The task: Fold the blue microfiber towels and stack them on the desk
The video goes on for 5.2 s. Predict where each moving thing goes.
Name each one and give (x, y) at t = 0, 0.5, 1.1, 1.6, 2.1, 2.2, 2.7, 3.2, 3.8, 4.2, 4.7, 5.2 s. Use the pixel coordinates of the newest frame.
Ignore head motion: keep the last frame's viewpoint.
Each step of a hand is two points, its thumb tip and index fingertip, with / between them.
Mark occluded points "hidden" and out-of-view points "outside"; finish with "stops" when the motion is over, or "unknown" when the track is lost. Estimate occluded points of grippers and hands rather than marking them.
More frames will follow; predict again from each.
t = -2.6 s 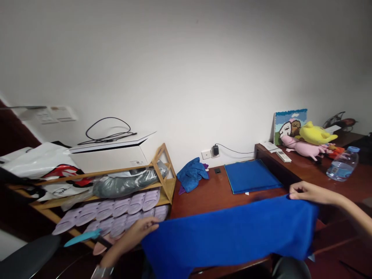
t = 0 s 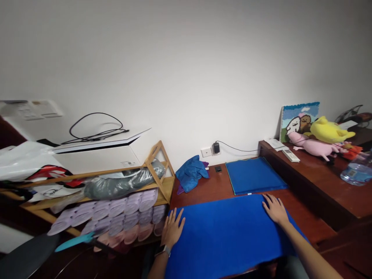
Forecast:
left hand: (183, 219)/(182, 209) (183, 219)/(182, 209) (182, 219)/(181, 209) (183, 217)/(183, 207) (184, 217)/(182, 207) (192, 215)/(191, 205) (189, 216)/(186, 206) (191, 214)/(189, 204) (182, 219)/(179, 209) (199, 220)/(197, 209) (181, 228)/(176, 217) (207, 249)/(207, 232)
right hand: (264, 202)/(263, 195) (269, 204)/(266, 200) (262, 193)/(271, 196) (264, 192)/(263, 187) (266, 199)/(266, 192) (256, 200)/(255, 192) (251, 203)/(251, 194) (253, 200)/(252, 191) (269, 201)/(269, 194) (248, 207)/(248, 197) (271, 207)/(270, 199) (228, 248)/(224, 231)

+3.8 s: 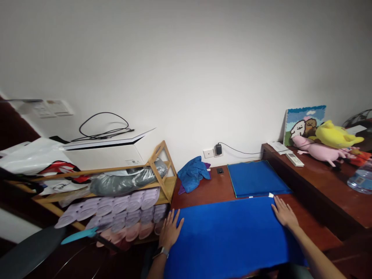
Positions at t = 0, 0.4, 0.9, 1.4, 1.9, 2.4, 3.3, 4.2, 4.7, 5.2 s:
left hand: (183, 219)/(179, 210) (199, 222)/(197, 210) (181, 229)/(177, 217) (206, 252)/(206, 234) (180, 255)/(178, 239) (184, 256)/(181, 240) (181, 219)/(177, 210) (220, 226)/(221, 218) (310, 259)/(317, 258) (320, 268)/(319, 263)
right hand: (271, 206)/(271, 198) (249, 210)/(249, 200) (273, 211)/(272, 204) (228, 252)/(224, 233) (274, 232)/(271, 219) (246, 235)/(245, 221) (257, 207)/(258, 198) (271, 195)/(270, 196) (272, 197)/(273, 197) (273, 200)/(273, 200)

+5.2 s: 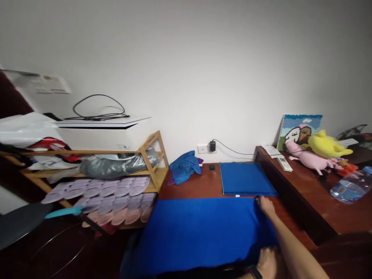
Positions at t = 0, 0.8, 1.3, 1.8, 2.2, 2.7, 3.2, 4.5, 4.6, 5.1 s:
blue microfiber towel: (206, 233) (177, 249) (171, 240) (154, 242) (148, 228) (174, 238) (192, 204) (196, 234) stops
left hand: (291, 268)/(292, 263) (141, 269)/(148, 267) unknown
right hand: (258, 201)/(259, 201) (163, 198)/(167, 200) (158, 211)/(154, 212) (155, 197)/(159, 196) (189, 182)/(188, 174) (207, 178)/(208, 175) (223, 172)/(224, 167) (218, 240)/(219, 226) (225, 226)/(224, 215) (224, 204)/(225, 197)

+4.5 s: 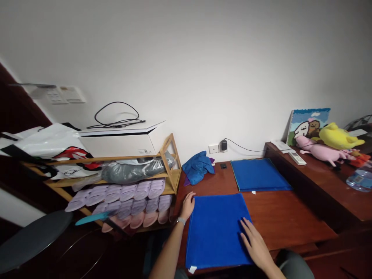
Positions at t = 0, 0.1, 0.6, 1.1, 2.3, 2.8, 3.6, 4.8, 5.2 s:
left hand: (193, 198)/(196, 194) (193, 199)/(193, 197) (192, 210)/(193, 211) (191, 206)/(191, 204) (200, 204)/(199, 195) (224, 201)/(223, 192) (216, 195)/(220, 191) (187, 204)/(188, 197) (188, 214)/(191, 208)
right hand: (242, 234)/(240, 220) (246, 219)/(244, 210) (242, 199)/(241, 193) (240, 193)/(240, 193) (243, 192)/(240, 192) (244, 190)/(238, 190) (239, 195)/(235, 194) (246, 196)/(242, 193) (251, 202)/(246, 200)

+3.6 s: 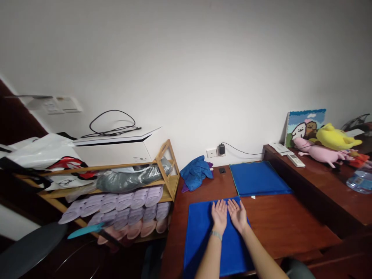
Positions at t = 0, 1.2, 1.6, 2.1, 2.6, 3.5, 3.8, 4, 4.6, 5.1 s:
left hand: (215, 201)/(220, 197) (185, 212)/(187, 204) (187, 223)/(190, 216) (214, 222)/(218, 215) (199, 232)/(204, 223) (195, 238)/(197, 229) (204, 234)/(206, 226) (215, 245)/(216, 231) (222, 241)/(220, 224) (206, 248)/(201, 231)
right hand: (239, 201)/(234, 199) (246, 202)/(242, 198) (251, 208)/(246, 206) (241, 220)/(236, 217) (244, 229)/(236, 224) (262, 226)/(258, 222) (239, 226)/(236, 216) (227, 248)/(225, 231) (231, 238)/(232, 222) (240, 236)/(241, 221)

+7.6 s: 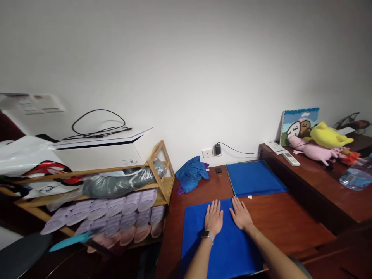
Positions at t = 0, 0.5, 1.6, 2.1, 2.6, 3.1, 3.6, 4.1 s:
left hand: (222, 209)/(221, 200) (198, 205)/(198, 198) (218, 199)/(222, 195) (179, 211)/(181, 202) (193, 222)/(197, 214) (214, 220)/(221, 212) (170, 246)/(173, 232) (198, 241)/(200, 230)
right hand: (230, 207)/(232, 197) (232, 197)/(230, 192) (239, 197)/(233, 193) (238, 195)/(233, 192) (246, 211)/(241, 207) (241, 219)/(234, 215) (248, 219)/(240, 214) (254, 228)/(245, 223)

